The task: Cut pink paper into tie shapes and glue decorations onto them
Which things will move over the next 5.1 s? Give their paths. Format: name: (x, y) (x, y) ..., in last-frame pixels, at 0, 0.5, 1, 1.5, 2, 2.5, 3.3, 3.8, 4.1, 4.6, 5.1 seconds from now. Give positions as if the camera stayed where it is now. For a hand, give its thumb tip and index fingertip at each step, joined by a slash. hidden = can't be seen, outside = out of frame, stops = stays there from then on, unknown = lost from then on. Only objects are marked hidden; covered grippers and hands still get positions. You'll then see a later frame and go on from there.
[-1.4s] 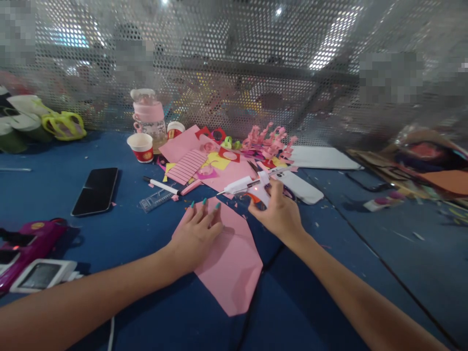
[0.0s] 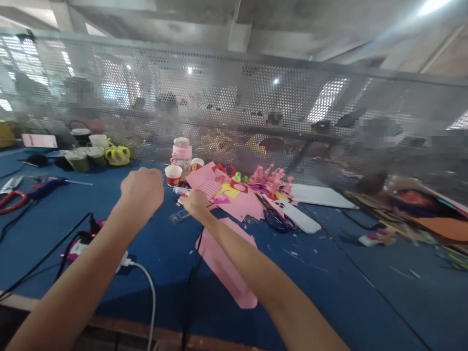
pink tie-shaped paper: (225, 263) (225, 263) (225, 263) (231, 258) (240, 263) (240, 271) (239, 273) (238, 274) (239, 273) (237, 271) (238, 269)
left hand: (153, 181)/(155, 184) (176, 189)/(177, 192) (231, 215)/(233, 217) (226, 226)/(222, 213) (244, 227)/(239, 222) (244, 226)/(241, 220) stops
right hand: (182, 196)/(188, 195) (200, 186)/(211, 183) (243, 219)/(244, 223) (262, 213)/(257, 222) (259, 220)/(252, 222) (259, 220)/(252, 223) (256, 221)/(251, 226) (256, 221)/(252, 228) (255, 219)/(251, 226) (278, 208)/(257, 213) (256, 215)/(258, 231)

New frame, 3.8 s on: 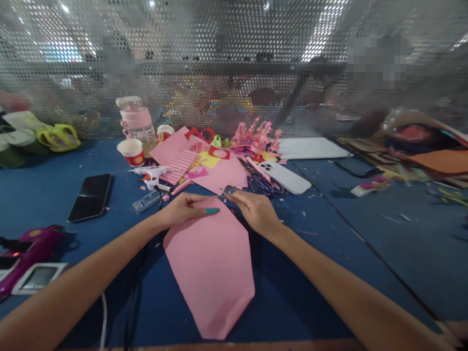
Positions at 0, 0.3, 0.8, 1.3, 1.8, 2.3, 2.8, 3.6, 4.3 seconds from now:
right hand: (232, 197)/(229, 204) (230, 196)/(228, 203) (253, 180)/(233, 188) (229, 191)/(235, 208) (227, 195)/(235, 212) (226, 195)/(235, 213) (229, 191)/(236, 209) (229, 192)/(229, 204) (227, 192)/(230, 205)

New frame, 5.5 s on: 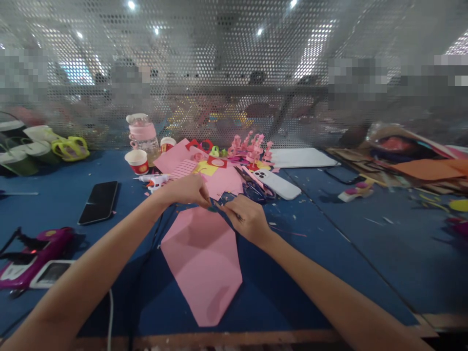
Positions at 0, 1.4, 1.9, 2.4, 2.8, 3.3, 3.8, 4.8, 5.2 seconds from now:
pink tie-shaped paper: (204, 261) (212, 257) (203, 262) (201, 264) (202, 270) (191, 270) (189, 260) (199, 259) (200, 261)
left hand: (210, 206)/(209, 209) (212, 203)/(212, 203) (206, 211)/(209, 209) (204, 212)/(207, 211) (202, 212)/(202, 211) (197, 213)/(200, 213) (202, 207)/(203, 208) (205, 208)/(205, 208) (205, 210)/(203, 208)
right hand: (222, 206)/(225, 215) (227, 192)/(227, 207) (222, 208)/(220, 212) (221, 204)/(226, 222) (220, 205)/(221, 216) (216, 213)/(220, 223) (219, 214)/(217, 217) (225, 206)/(222, 211) (222, 205)/(222, 211)

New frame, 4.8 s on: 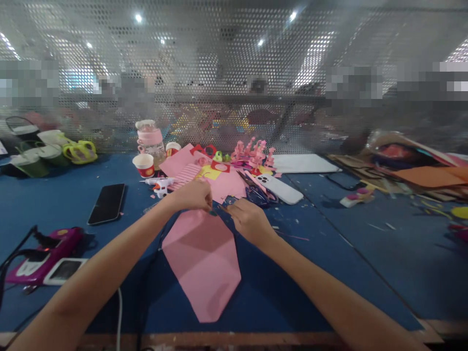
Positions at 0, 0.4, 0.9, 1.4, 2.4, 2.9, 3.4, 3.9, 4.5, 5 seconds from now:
pink tie-shaped paper: (203, 260) (205, 263) (202, 262) (201, 264) (206, 245) (204, 240) (206, 245) (205, 246) (212, 247) (213, 248)
left hand: (210, 210)/(209, 210) (209, 213)/(207, 211) (207, 213)/(206, 211) (207, 213)/(208, 212) (206, 201)/(208, 199) (203, 200)/(204, 201) (201, 201)/(206, 203) (198, 201)/(205, 205) (201, 206)/(204, 205) (205, 209)/(203, 206)
right hand: (229, 208)/(226, 214) (227, 208)/(226, 214) (224, 209)/(225, 215) (223, 209)/(228, 217) (217, 199)/(221, 205) (213, 197)/(216, 203) (214, 198)/(218, 204) stops

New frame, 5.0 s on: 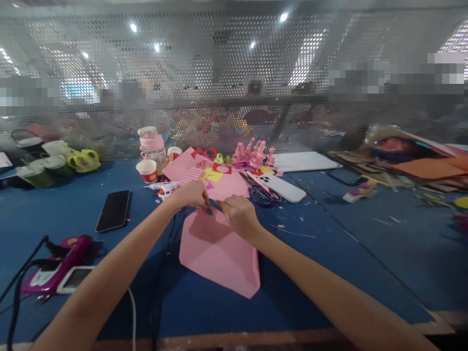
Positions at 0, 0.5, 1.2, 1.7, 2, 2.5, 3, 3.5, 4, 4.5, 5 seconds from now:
pink tie-shaped paper: (220, 250) (221, 254) (223, 253) (219, 257) (219, 259) (218, 258) (215, 252) (213, 250) (213, 252) (216, 248) (216, 247)
left hand: (210, 211)/(208, 208) (208, 210)/(210, 209) (216, 206)/(224, 194) (218, 211)/(225, 195) (217, 213)/(224, 202) (217, 215)/(220, 208) (210, 204)/(216, 203) (208, 208)/(213, 201) stops
right hand: (218, 203)/(220, 207) (219, 207)/(218, 205) (220, 209)/(221, 209) (217, 214)/(220, 215) (220, 212)/(220, 213) (217, 213)/(218, 213) (213, 215)/(217, 212) (210, 215)/(217, 210) stops

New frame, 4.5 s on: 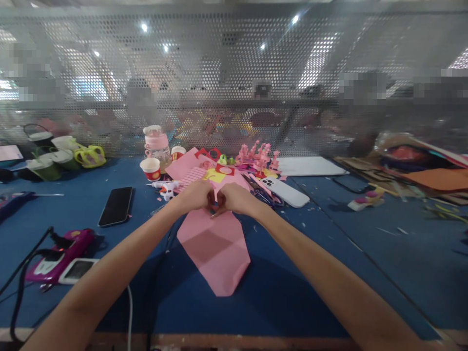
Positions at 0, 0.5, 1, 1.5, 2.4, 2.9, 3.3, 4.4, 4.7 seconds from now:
pink tie-shaped paper: (215, 249) (215, 247) (215, 246) (216, 240) (218, 242) (221, 229) (220, 226) (223, 228) (226, 230)
left hand: (208, 205)/(213, 205) (209, 206)/(212, 204) (211, 208)/(215, 204) (204, 195)/(201, 201) (212, 203)/(215, 203) (214, 199)/(212, 197) stops
right hand: (211, 217)/(220, 209) (210, 218)/(219, 209) (213, 215)/(219, 211) (215, 211)/(224, 209) (217, 211)/(221, 207) (222, 178)/(236, 195) (229, 175)/(247, 183) stops

